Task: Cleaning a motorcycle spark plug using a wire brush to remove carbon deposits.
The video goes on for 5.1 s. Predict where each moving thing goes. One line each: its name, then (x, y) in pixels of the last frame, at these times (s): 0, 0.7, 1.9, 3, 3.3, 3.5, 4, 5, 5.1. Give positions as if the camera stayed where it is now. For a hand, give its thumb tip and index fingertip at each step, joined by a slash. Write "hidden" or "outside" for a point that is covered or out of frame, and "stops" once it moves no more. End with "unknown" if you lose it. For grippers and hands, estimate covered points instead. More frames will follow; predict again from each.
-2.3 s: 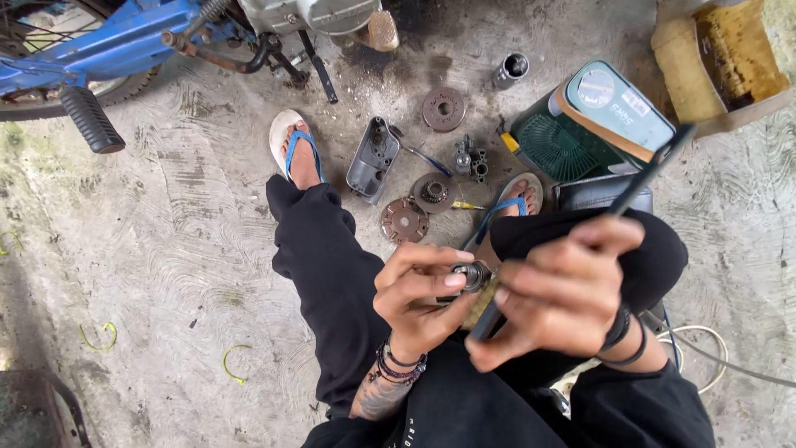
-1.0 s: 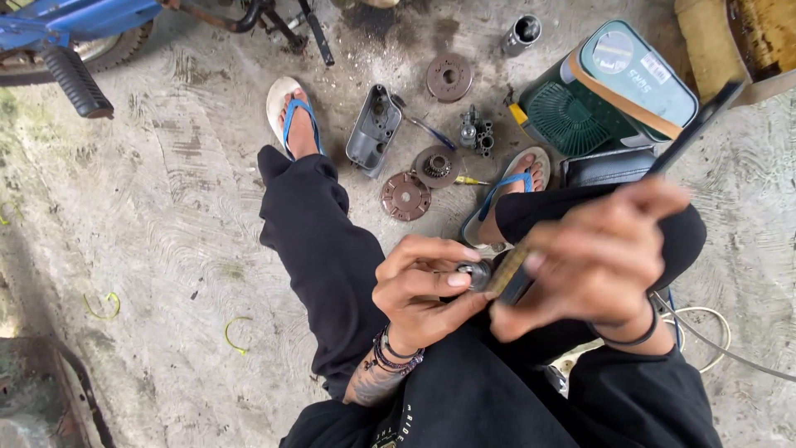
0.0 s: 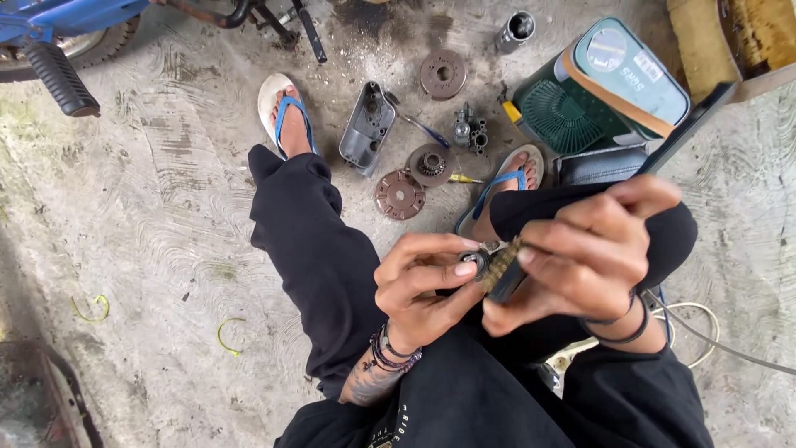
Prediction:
black-handled brass wire brush: (602, 202) (564, 212) (590, 193) (581, 224) (585, 206) (582, 225) (580, 227) (576, 231) (584, 209)
left hand: (487, 279)/(469, 270) (478, 280)/(454, 235) (486, 281)/(468, 249) (473, 285)/(461, 256) (479, 287)/(463, 257) (469, 286)/(455, 256) (469, 288)/(457, 259) stops
right hand: (477, 289)/(532, 265) (475, 305)/(516, 258) (485, 286)/(532, 248) (467, 315)/(509, 285) (479, 293)/(519, 266) (466, 323)/(498, 288) (465, 323)/(504, 293) (460, 321)/(506, 301) (480, 303)/(515, 269)

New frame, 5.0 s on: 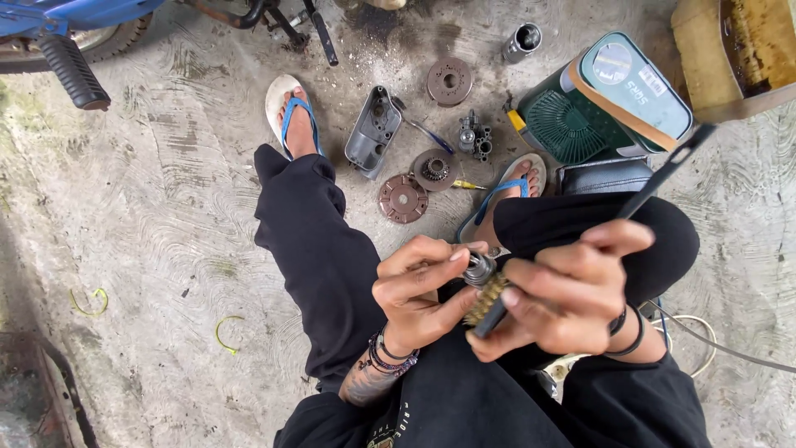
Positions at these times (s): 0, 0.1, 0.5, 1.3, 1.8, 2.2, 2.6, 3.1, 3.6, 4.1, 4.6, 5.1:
spark plug: (479, 269) (477, 272) (481, 269) (491, 281) (504, 314) (487, 277) (468, 231) (470, 250) (476, 265) (483, 273) (476, 273) (471, 276)
black-handled brass wire brush: (585, 236) (593, 214) (592, 232) (603, 235) (631, 189) (625, 204) (596, 206) (584, 198) (568, 206) (587, 207) (566, 225) (566, 234)
left hand: (480, 290)/(469, 260) (480, 292)/(468, 263) (485, 290)/(474, 256) (493, 300)/(482, 273) (507, 326)/(497, 306) (490, 300)/(473, 230) (470, 253)/(447, 179) (491, 282)/(469, 209) (493, 289)/(473, 234) (498, 295)/(481, 245) (488, 298)/(475, 246) (481, 300)/(475, 248)
right hand: (466, 322)/(512, 304) (485, 305)/(522, 272) (476, 322)/(514, 293) (487, 333)/(529, 296) (511, 258)/(560, 241) (618, 288)/(646, 217) (570, 286)/(605, 225) (549, 271)/(581, 217) (497, 301)/(532, 251) (497, 293)/(537, 259) (485, 319)/(518, 277) (474, 321)/(511, 292)

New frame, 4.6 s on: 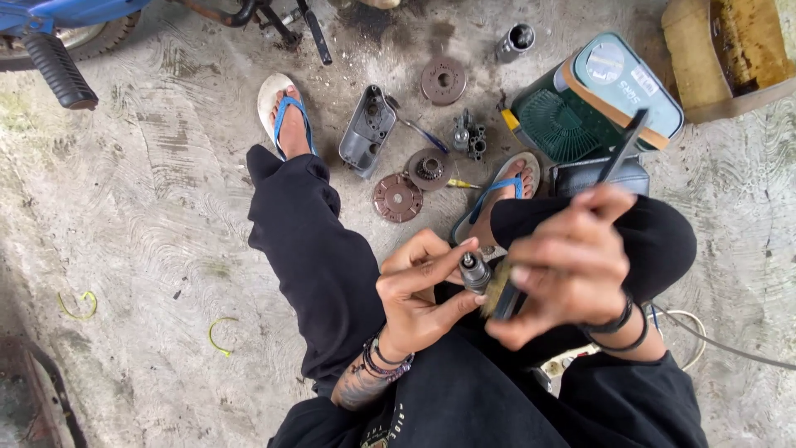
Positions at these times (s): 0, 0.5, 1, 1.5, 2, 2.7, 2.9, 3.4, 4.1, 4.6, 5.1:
spark plug: (475, 273) (470, 276) (487, 278) (486, 277) (482, 268) (482, 270) (484, 278) (488, 266) (464, 245) (474, 250) (466, 232)
black-handled brass wire brush: (563, 224) (563, 233) (562, 229) (590, 214) (580, 232) (583, 220) (593, 222) (549, 218) (550, 211) stops
left hand: (487, 298)/(474, 245) (480, 300)/(473, 248) (493, 305)/(471, 241) (492, 303)/(481, 253) (488, 298)/(476, 246) (490, 294)/(469, 254) (495, 301)/(470, 261) (495, 290)/(481, 241) (467, 269)/(449, 205) (492, 289)/(475, 222) (469, 260)/(455, 200)
right hand: (485, 318)/(518, 276) (473, 320)/(511, 291) (520, 333)/(544, 269) (501, 314)/(535, 255) (478, 335)/(520, 283) (484, 308)/(522, 273) (488, 315)/(528, 278) (527, 309)/(548, 248) (525, 279)/(549, 227) (493, 277)/(530, 236) (513, 265)/(545, 218)

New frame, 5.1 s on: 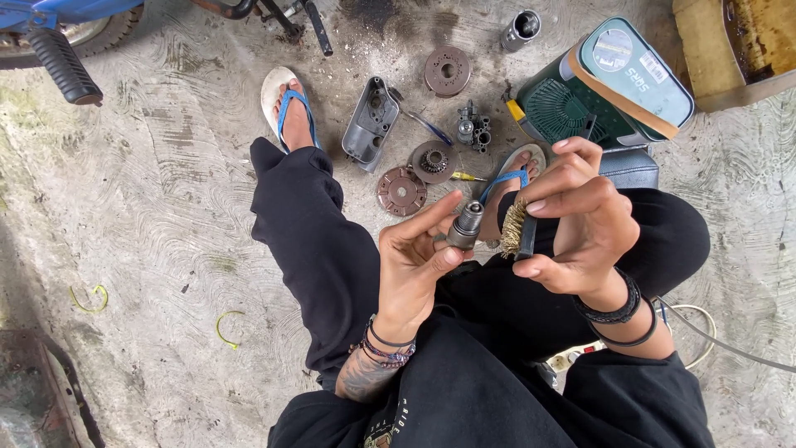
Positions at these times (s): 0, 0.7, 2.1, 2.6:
spark plug: (465, 228) (477, 257) (481, 270) (483, 271)
black-handled brass wire brush: (547, 203) (545, 229) (562, 217) (582, 179)
left hand: (468, 256)/(455, 196) (480, 282)/(468, 248) (480, 297)/(472, 262) (482, 299)/(476, 256)
right hand: (512, 262)/(545, 214) (490, 318)/(525, 268) (501, 312)/(529, 261) (532, 232)/(571, 194)

